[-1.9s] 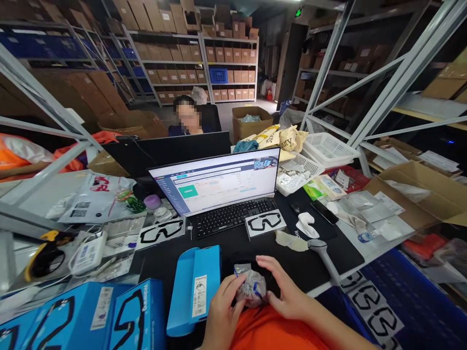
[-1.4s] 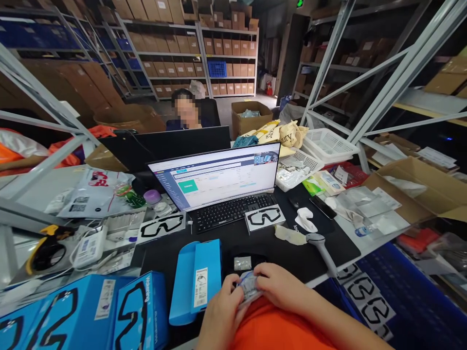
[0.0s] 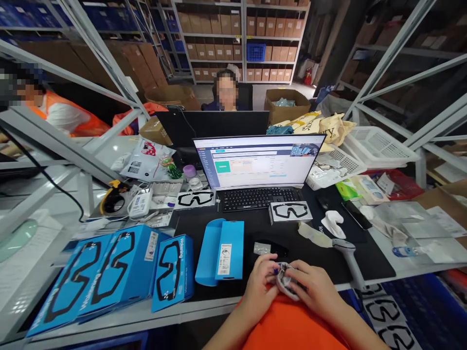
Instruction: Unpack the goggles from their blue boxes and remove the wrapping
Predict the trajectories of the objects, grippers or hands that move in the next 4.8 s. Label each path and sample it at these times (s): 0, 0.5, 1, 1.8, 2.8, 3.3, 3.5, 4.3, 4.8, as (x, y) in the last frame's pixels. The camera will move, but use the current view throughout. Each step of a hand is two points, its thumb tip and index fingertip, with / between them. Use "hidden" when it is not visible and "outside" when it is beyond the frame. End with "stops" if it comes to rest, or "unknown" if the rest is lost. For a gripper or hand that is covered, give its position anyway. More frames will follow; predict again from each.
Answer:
gray drawstring pouch: (286, 281) (276, 276) (259, 283) (266, 285) (264, 248) (249, 232) (249, 229) (245, 230) (245, 230)
dark tinted goggles: hidden hidden hidden hidden hidden (316, 233) (306, 239) (282, 232) (280, 231)
left hand: (279, 286)/(282, 273) (272, 262)/(278, 258) (269, 258)/(271, 272) (262, 273)/(275, 275) (252, 246)/(246, 245) (249, 237)/(238, 227) (265, 245)/(256, 232) (260, 240)/(262, 251) (258, 231)/(264, 234)
right hand: (290, 281)/(283, 277) (286, 252)/(282, 262) (285, 267)/(280, 270) (298, 286)/(293, 286) (305, 258)/(298, 255) (333, 248)/(331, 241) (323, 254)/(319, 248) (306, 241)/(302, 250) (307, 260)/(309, 270)

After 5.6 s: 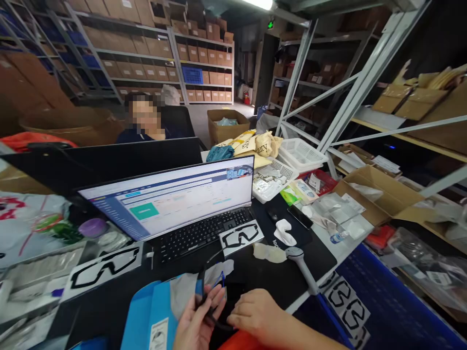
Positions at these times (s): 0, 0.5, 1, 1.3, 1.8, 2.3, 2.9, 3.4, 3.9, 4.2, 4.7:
dark tinted goggles: (209, 294) (200, 285) (212, 295) (210, 306) (210, 313) (209, 308) (203, 307) (208, 306) (206, 309) (204, 314) (195, 348)
white cleaning cloth: (284, 232) (285, 232) (264, 268) (233, 321) (223, 322) (221, 321) (217, 313) (218, 314) (218, 318) (217, 320) (289, 256)
left hand: (213, 296)/(207, 288) (203, 293)/(195, 282) (205, 319)/(201, 286) (203, 333)/(192, 294) (210, 342)/(191, 315) (205, 336)/(189, 303) (205, 330)/(194, 296) (209, 335)/(200, 300) (207, 339)/(196, 307) (209, 336)/(207, 298) outside/(197, 326)
right hand: (231, 331)/(227, 324) (286, 216)/(289, 214) unknown

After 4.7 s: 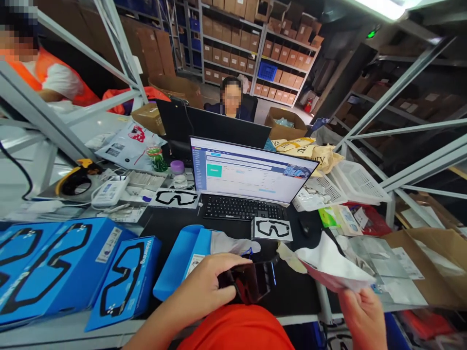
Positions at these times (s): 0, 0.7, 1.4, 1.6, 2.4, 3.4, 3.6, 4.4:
dark tinted goggles: (251, 280) (252, 288) (254, 307) (253, 301) (254, 300) (250, 283) (260, 299) (257, 299)
white cleaning cloth: (332, 264) (297, 275) (291, 274) (286, 257) (291, 244) (262, 305) (272, 312) (271, 313)
left hand: (228, 289)/(255, 267) (240, 290)/(262, 279) (235, 302)/(262, 292) (231, 298)/(258, 287) (235, 297)/(260, 289) (249, 280)/(250, 284) (241, 283)/(256, 274) (259, 297)/(261, 298)
right hand: (333, 284)/(331, 284) (308, 275)/(322, 294) (292, 269)/(301, 269) (297, 251)/(299, 244) (302, 249)/(305, 257) (255, 287)/(273, 286) (272, 322)/(294, 293) (259, 295)/(282, 299)

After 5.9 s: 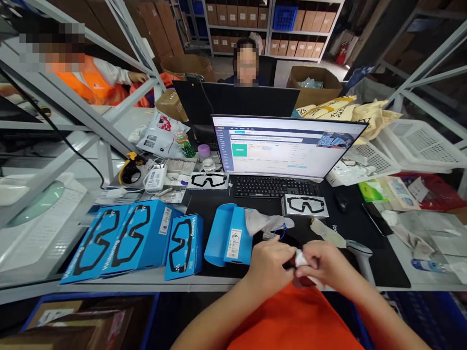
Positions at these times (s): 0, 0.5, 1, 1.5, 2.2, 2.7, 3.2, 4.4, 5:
dark tinted goggles: (300, 274) (302, 272) (296, 263) (300, 266) (306, 266) (289, 236) (297, 237) (308, 233) (304, 229)
white cleaning cloth: (304, 266) (313, 279) (317, 281) (316, 281) (322, 267) (328, 237) (313, 249) (325, 244) (325, 243)
left hand: (292, 262)/(299, 257) (296, 264)/(307, 259) (295, 260)/(305, 259) (296, 265)/(309, 257) (284, 260)/(298, 249) (280, 242)/(278, 231) (283, 240)/(287, 227) (302, 241)/(301, 226) (286, 231)/(294, 218)
right hand: (295, 267)/(322, 266) (308, 275)/(326, 276) (303, 265)/(324, 264) (308, 273)/(324, 273) (322, 268)/(339, 266) (351, 236)/(340, 232) (309, 254)/(312, 254) (329, 225)/(337, 242) (349, 224)/(339, 231)

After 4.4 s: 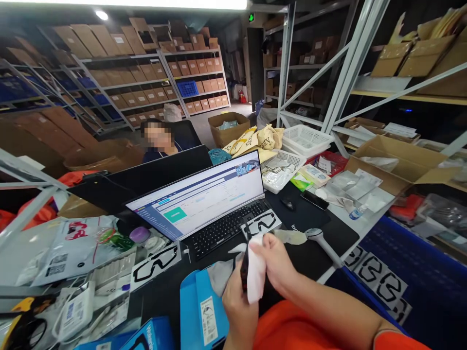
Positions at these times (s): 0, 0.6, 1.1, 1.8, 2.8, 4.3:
dark tinted goggles: (246, 266) (247, 262) (257, 265) (257, 273) (259, 275) (251, 270)
white cleaning cloth: (256, 269) (264, 264) (287, 257) (276, 309) (270, 306) (249, 299)
left hand: (248, 276)/(242, 262) (238, 274)/(240, 255) (236, 284)/(253, 259) (253, 278)/(261, 277) (265, 297)/(261, 284) (254, 299)/(252, 292)
right hand: (249, 252)/(268, 258) (269, 237)/(273, 243) (295, 247)/(318, 259) (264, 287)/(280, 282) (266, 296)/(290, 301) (248, 277)/(274, 282)

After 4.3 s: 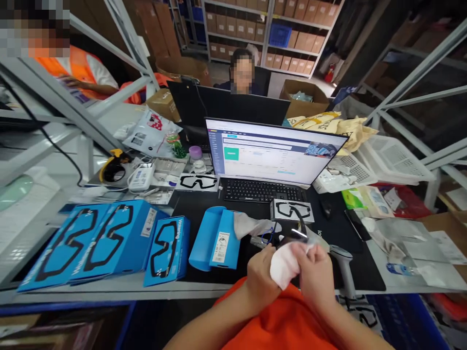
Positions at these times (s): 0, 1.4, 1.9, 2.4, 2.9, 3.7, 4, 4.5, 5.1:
dark tinted goggles: (293, 241) (287, 250) (290, 254) (277, 239) (278, 232) (267, 236) (240, 220) (291, 240) (294, 266)
white cleaning cloth: (287, 262) (279, 266) (279, 272) (275, 263) (277, 258) (348, 229) (360, 236) stops
left hand: (285, 264)/(284, 257) (281, 258)/(278, 246) (278, 263)/(281, 257) (274, 257)/(272, 250) (277, 256)/(273, 247) (274, 253)/(270, 248) (239, 225)/(241, 224) (287, 271)/(280, 244) (275, 243)/(277, 246)
right hand: (292, 245)/(311, 266) (283, 253)/(290, 264) (276, 265)/(293, 276) (278, 246)/(301, 255) (280, 241)/(292, 245) (371, 221)/(370, 218) (308, 250)/(302, 241) (323, 246)/(314, 236) (330, 270)/(325, 264)

